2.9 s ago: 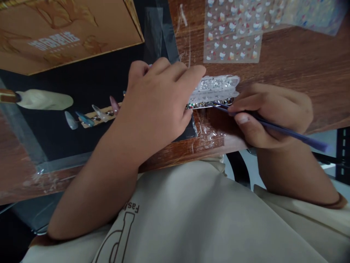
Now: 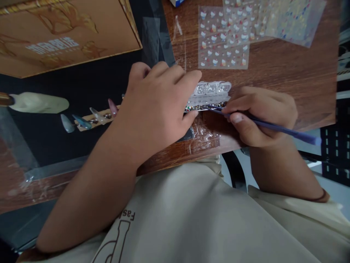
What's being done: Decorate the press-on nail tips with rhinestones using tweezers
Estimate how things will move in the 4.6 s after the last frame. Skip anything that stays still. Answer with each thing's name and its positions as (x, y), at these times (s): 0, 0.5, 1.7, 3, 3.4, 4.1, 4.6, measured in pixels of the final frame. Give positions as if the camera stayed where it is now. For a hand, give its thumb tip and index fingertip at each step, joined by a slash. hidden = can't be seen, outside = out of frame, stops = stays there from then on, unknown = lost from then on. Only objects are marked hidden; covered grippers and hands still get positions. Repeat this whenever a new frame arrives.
purple tweezers: (262, 124) (263, 124) (261, 127) (285, 137) (236, 129) (141, 114) (143, 122)
left hand: (194, 109)/(198, 86) (199, 100)/(198, 90) (195, 103)/(196, 93) (182, 113)/(195, 88) (50, 112)/(43, 71) (116, 124)/(113, 109) (114, 123)/(118, 114)
right hand: (228, 121)/(220, 119) (229, 119)/(221, 121) (227, 121)/(221, 122) (255, 135)/(239, 136) unknown

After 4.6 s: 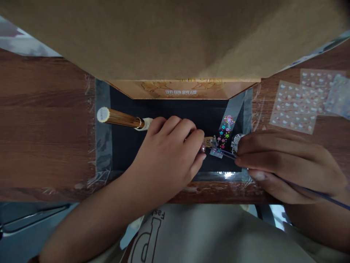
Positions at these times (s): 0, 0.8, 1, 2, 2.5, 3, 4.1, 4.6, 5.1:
purple tweezers: (282, 180) (282, 181) (294, 177) (312, 168) hidden hidden (334, 203) (333, 201) (331, 200)
left hand: (201, 150)/(199, 141) (200, 150)/(199, 135) (200, 153)/(202, 138) (198, 155)/(200, 149) (196, 154)/(199, 149) (196, 152)/(203, 154) (253, 149)/(256, 140) (256, 148)/(257, 138) (250, 152)/(263, 132)
right hand: (247, 170)/(238, 173) (247, 171)/(236, 171) (269, 173)/(251, 170) (288, 170)/(271, 165) unknown

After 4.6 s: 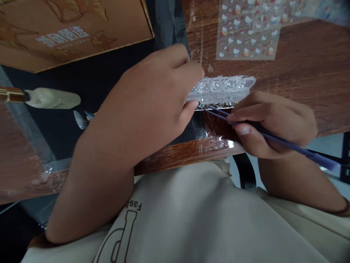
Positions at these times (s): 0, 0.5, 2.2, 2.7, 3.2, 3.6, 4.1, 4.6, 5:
purple tweezers: (268, 137) (266, 137) (258, 116) (262, 110) (272, 113) (267, 111) (266, 111) (264, 110) (267, 112)
left hand: (190, 99)/(197, 88) (182, 106)/(199, 77) (186, 94)/(192, 101) (187, 95)/(191, 100) (182, 96)/(191, 96) (187, 93)/(191, 98) (187, 94)/(192, 96) (186, 95)/(192, 96) (183, 95)/(190, 96)
right hand: (232, 129)/(225, 126) (231, 130)/(225, 127) (222, 119)/(215, 117) (235, 117)/(228, 118) (242, 118)/(235, 117) (234, 118)/(229, 116) (235, 117)/(228, 117) (230, 127)/(230, 116) (216, 122)/(229, 119)

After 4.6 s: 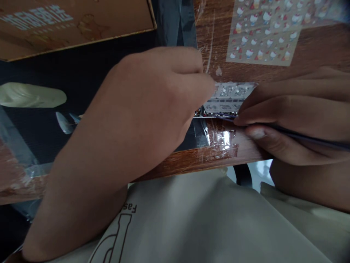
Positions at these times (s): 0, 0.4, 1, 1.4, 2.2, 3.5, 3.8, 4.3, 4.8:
purple tweezers: (284, 131) (283, 130) (301, 119) (319, 107) hidden hidden hidden (111, 209) (118, 181)
left hand: (192, 103)/(197, 102) (189, 103)/(195, 102) (187, 100)/(193, 102) (192, 101)/(198, 100) (53, 178)/(30, 175) (83, 147)/(64, 124) (54, 155)/(26, 127) (63, 152)/(66, 148) (67, 151)/(67, 155)
right hand: (242, 146)/(240, 129) (222, 132)/(238, 132) unknown

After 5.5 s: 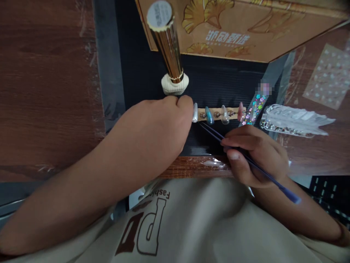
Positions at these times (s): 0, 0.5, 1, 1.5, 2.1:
left hand: (183, 124)/(179, 124) (184, 119)/(181, 116) (184, 120)/(180, 117) (183, 120)/(180, 117) (184, 116)/(182, 116)

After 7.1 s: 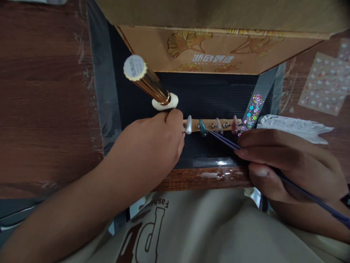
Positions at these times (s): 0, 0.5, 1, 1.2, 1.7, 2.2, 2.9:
purple tweezers: hidden hidden outside outside (348, 181) outside outside
left hand: (176, 131)/(175, 129) (176, 132)/(174, 131) (176, 128)/(170, 120) (181, 128)/(171, 124) (182, 130)/(173, 122) (190, 125)/(179, 122) (189, 128)/(182, 122)

